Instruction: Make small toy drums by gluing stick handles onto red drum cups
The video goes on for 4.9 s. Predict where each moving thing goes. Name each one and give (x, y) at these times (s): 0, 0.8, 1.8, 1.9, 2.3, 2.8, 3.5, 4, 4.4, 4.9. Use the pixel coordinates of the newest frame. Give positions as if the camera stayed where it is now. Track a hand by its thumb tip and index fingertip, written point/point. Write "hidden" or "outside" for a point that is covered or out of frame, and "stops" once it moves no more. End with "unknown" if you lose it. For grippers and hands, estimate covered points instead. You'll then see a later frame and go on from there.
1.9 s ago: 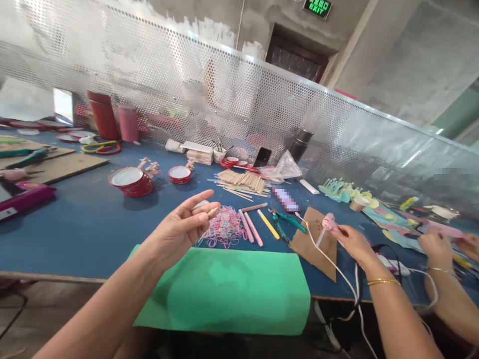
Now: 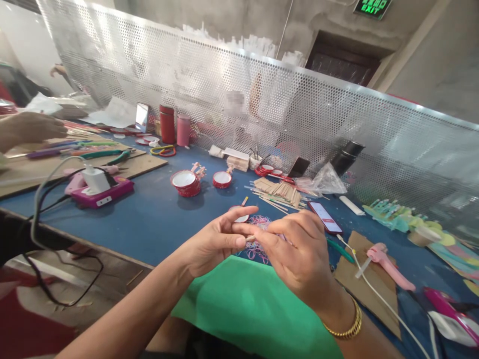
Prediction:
red toy drum with yellow-tipped handle: (241, 216) (241, 216) (238, 214) (237, 214) (243, 210) (276, 252) (271, 252) stops
short wooden stick piece: (251, 238) (251, 241) (219, 211) (219, 211) (223, 208) (261, 203) (259, 208) stops
left hand: (246, 243)/(256, 211) (246, 248)/(258, 216) (216, 216)/(222, 193) (215, 216)/(221, 194) (219, 213)/(225, 191) (258, 204)/(264, 189) (256, 209)/(263, 194) stops
right hand: (261, 236)/(249, 231) (261, 238)/(257, 237) (237, 219)/(249, 209) (230, 218)/(245, 207) (236, 213)/(246, 197) (269, 270)/(278, 230) (265, 268)/(270, 232) stops

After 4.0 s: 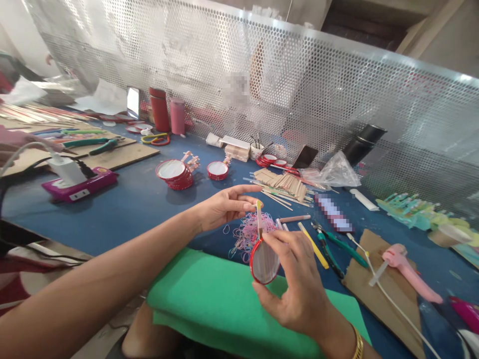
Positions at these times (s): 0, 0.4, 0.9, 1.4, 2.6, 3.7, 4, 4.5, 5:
red toy drum with yellow-tipped handle: (265, 260) (264, 261) (263, 260) (264, 260) (263, 249) (274, 228) (265, 220) (267, 220) (257, 236)
left hand: (253, 209)/(262, 190) (253, 209)/(262, 191) (254, 210)/(262, 192) (254, 210)/(262, 192) (266, 204)/(258, 206) (277, 228)/(260, 235) (267, 219)/(254, 227) (269, 227)/(264, 225) (248, 182)/(249, 190)
right hand: (258, 279)/(263, 237) (258, 280)/(262, 237) (258, 278)/(263, 237) (259, 277)/(263, 237) (261, 258)/(263, 231) (265, 240)/(281, 205) (278, 217)/(273, 224) (276, 220)/(273, 231) (267, 236)/(272, 250)

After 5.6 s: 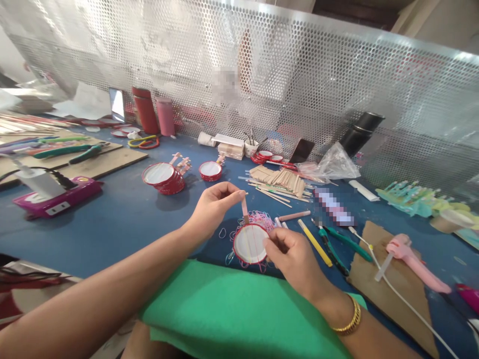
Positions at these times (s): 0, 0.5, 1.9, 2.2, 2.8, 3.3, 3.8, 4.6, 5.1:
red toy drum with yellow-tipped handle: (251, 243) (251, 243) (252, 243) (254, 240) (260, 226) (265, 219) (263, 218) (211, 167) (212, 168)
left hand: (249, 193)/(242, 200) (249, 193)/(242, 199) (247, 192)/(239, 200) (242, 183)/(244, 192) (266, 222)/(244, 230) (264, 223)/(255, 198) (262, 235)/(268, 202) (200, 178)/(213, 160) (200, 177)/(215, 160)
right hand: (263, 241)/(271, 255) (263, 241)/(270, 254) (262, 241)/(271, 255) (263, 237)/(270, 251) (267, 226)/(267, 236) (277, 220)/(273, 228) (275, 221)/(271, 227) (272, 228)/(269, 228) (272, 228)/(268, 229)

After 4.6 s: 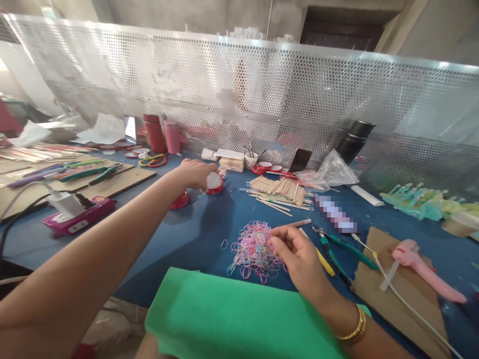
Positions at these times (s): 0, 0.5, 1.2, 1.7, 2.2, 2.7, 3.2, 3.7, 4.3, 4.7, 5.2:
dusty pink wrapped stick: (297, 224) (297, 224) (297, 224) (297, 224) (297, 224) (297, 224) (297, 224) (297, 224) (293, 218) (312, 255) hidden
light pink wrapped stick: hidden hidden hidden hidden hidden (289, 255) (288, 246) (297, 248) (309, 251) (317, 254) (300, 233)
pink wrapped stick: hidden hidden hidden hidden hidden hidden hidden hidden hidden (323, 254) (307, 234)
left hand: (204, 192)/(216, 174) (204, 191)/(218, 174) (215, 192)/(222, 172) (216, 194)/(226, 169) (217, 197)/(225, 166) (218, 196)/(222, 162) (268, 248)/(270, 208) (288, 232)/(285, 217) (289, 231)/(283, 225) (302, 247)/(299, 247) (249, 272)/(264, 225)
right hand: (271, 237)/(269, 238) (271, 237)/(268, 239) (272, 235)/(269, 238) (272, 235)/(269, 238) (272, 236)/(269, 239) (282, 228)/(280, 227) (289, 241)/(290, 232) (303, 248)/(298, 236) (318, 246)/(317, 239) (320, 226)/(319, 229) (293, 258)/(292, 238)

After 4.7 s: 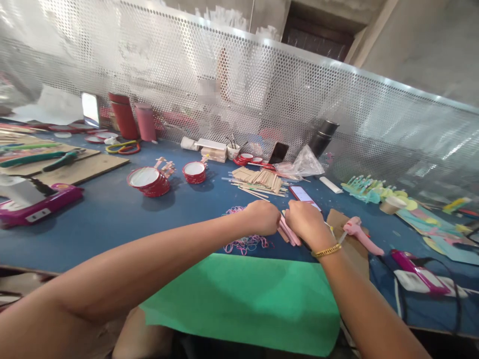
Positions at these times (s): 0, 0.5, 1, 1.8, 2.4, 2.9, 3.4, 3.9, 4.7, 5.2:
red drum cup with white face: hidden hidden hidden (246, 155) (246, 155) (246, 155) (246, 173) (247, 203) (235, 201) (232, 197)
dusty pink wrapped stick: (283, 232) hidden hidden hidden hidden (271, 220) stops
light pink wrapped stick: (287, 232) (276, 217) stops
pink wrapped stick: (292, 232) (282, 218) stops
left hand: (275, 227)/(273, 228) (230, 250)/(243, 210) (246, 253)/(256, 209) (246, 183)/(245, 188) (255, 174)/(257, 175) (262, 163)/(267, 163) (263, 154)/(261, 155) (259, 189)/(245, 201) (244, 199)/(249, 181) (240, 198)/(239, 191)
right hand: (290, 210)/(290, 212) (268, 236)/(268, 220) (258, 232)/(259, 223) (259, 222)/(260, 225) (254, 226)/(254, 230) (251, 232)/(253, 237) (252, 232)/(253, 237) (256, 214)/(257, 202) (240, 201)/(240, 206) (233, 213)/(225, 212)

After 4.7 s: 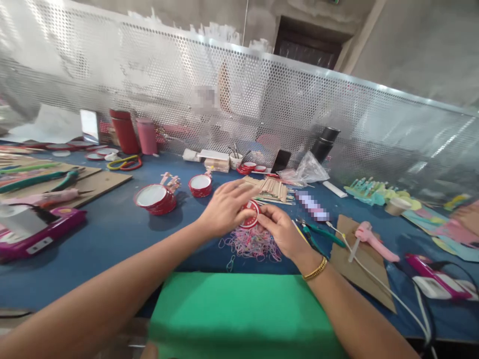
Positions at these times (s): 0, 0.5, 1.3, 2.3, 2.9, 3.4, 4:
red drum cup with white face: (249, 213) (244, 209) (239, 209) (239, 208) (248, 214) (246, 212) (245, 210)
left hand: (258, 211)/(260, 191) (254, 210)/(250, 202) (240, 202)/(235, 210) (242, 206)/(249, 204) (250, 219)/(251, 224) (250, 211)/(250, 218) (249, 211)/(247, 215)
right hand: (255, 214)/(254, 218) (248, 226)/(240, 225) (266, 218)/(261, 218) (262, 212)/(261, 217) (255, 219)/(256, 224) (258, 216)/(258, 223) (259, 216)/(260, 222)

